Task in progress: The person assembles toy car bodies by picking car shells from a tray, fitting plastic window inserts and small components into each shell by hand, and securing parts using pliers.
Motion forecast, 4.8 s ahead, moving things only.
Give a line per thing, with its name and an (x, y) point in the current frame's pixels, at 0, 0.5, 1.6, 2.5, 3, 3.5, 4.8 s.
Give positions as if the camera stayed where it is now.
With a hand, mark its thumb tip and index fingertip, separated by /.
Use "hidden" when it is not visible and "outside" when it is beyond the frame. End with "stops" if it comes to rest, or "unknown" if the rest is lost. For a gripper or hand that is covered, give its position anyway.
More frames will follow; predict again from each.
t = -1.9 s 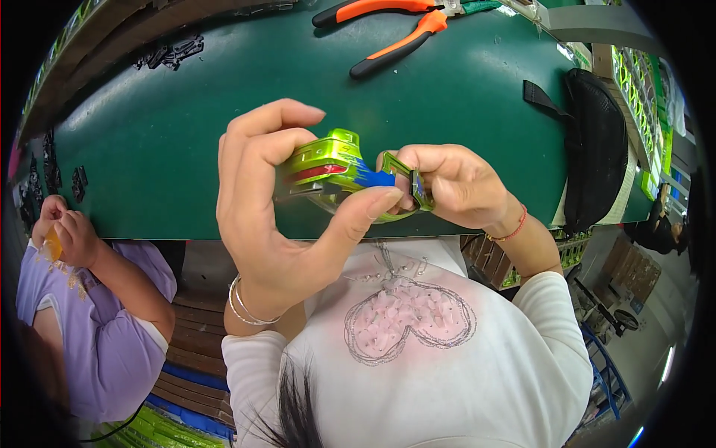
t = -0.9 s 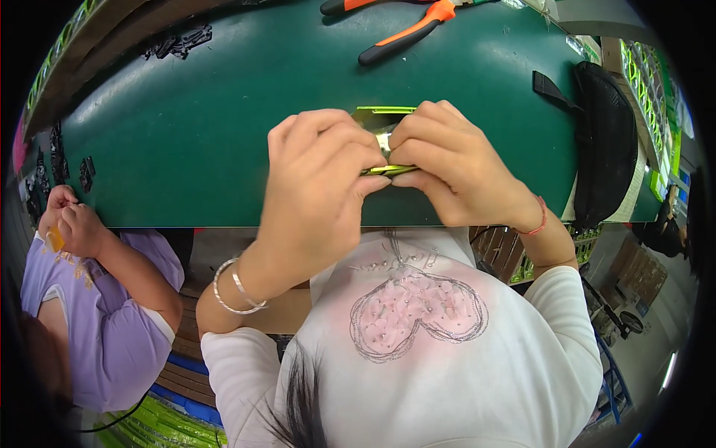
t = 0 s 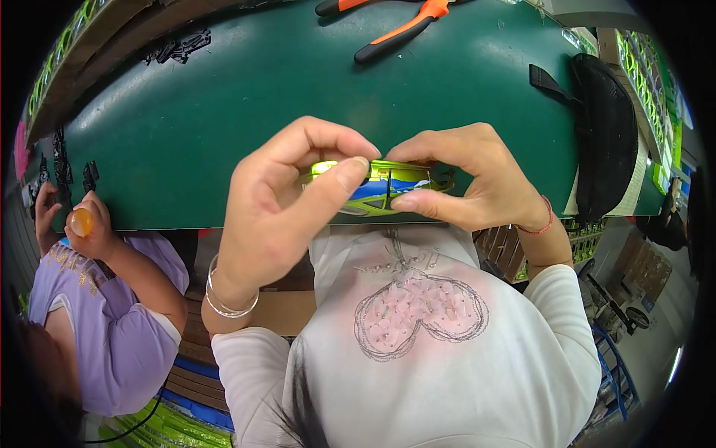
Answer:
green and blue toy car shell: (380, 186) (374, 168) (369, 185) (405, 129) (437, 81) (452, 70) (478, 60)
orange-handled pliers with green-taped jaws: (433, 8) (433, 8) (445, 1) (294, 182) (359, 186) (373, 182) (363, 188)
left hand: (353, 165)/(366, 144) (322, 126)/(350, 127) (378, 52)/outside (307, 273)/(319, 246) (309, 258)/(307, 175) (308, 251)/(311, 167) (306, 278)/(323, 218)
right hand: (399, 206)/(391, 162) (411, 155)/(402, 108) (404, 229)/(384, 201) (466, 131)/(401, 154) (492, 143)/(425, 124) (483, 134)/(436, 107) (513, 102)/(462, 102)

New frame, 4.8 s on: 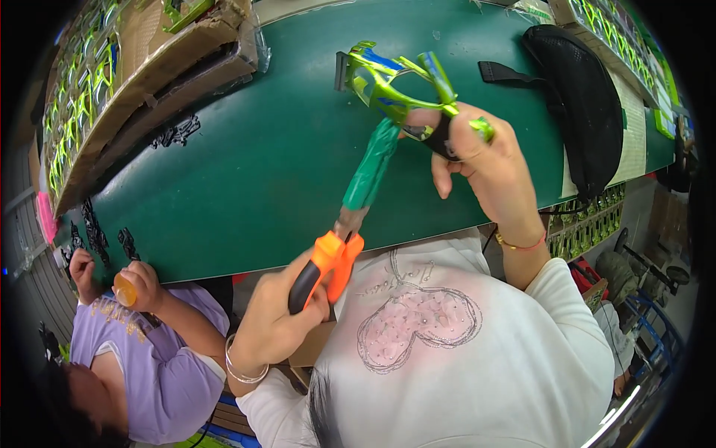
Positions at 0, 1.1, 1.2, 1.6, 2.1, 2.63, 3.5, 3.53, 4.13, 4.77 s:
green and blue toy car shell: (412, 92) (410, 125) (409, 124) (409, 124) (405, 122) (397, 137) (397, 156) (398, 156) (386, 174) (427, 112)
orange-handled pliers with green-taped jaws: (347, 227) (340, 210) (337, 208) (333, 203) (348, 209) (356, 217) (349, 223) (349, 223) (341, 241) (336, 224)
left hand: (318, 307)/(326, 255) (316, 281)/(309, 211) (314, 278)/(306, 210) (296, 273)/(299, 208) (301, 276)/(296, 212) (316, 288)/(307, 224) (313, 296)/(304, 233) (312, 296)/(305, 233) (321, 286)/(327, 263) (318, 291)/(321, 239)
right hand: (447, 122)/(413, 133) (418, 199)/(411, 163) (418, 194)/(410, 168) (409, 193)/(408, 148) (413, 194)/(412, 158) (409, 201)/(410, 163) (408, 217)/(420, 185) (408, 217)/(421, 187) (401, 236)/(414, 199) (437, 172)/(448, 156)

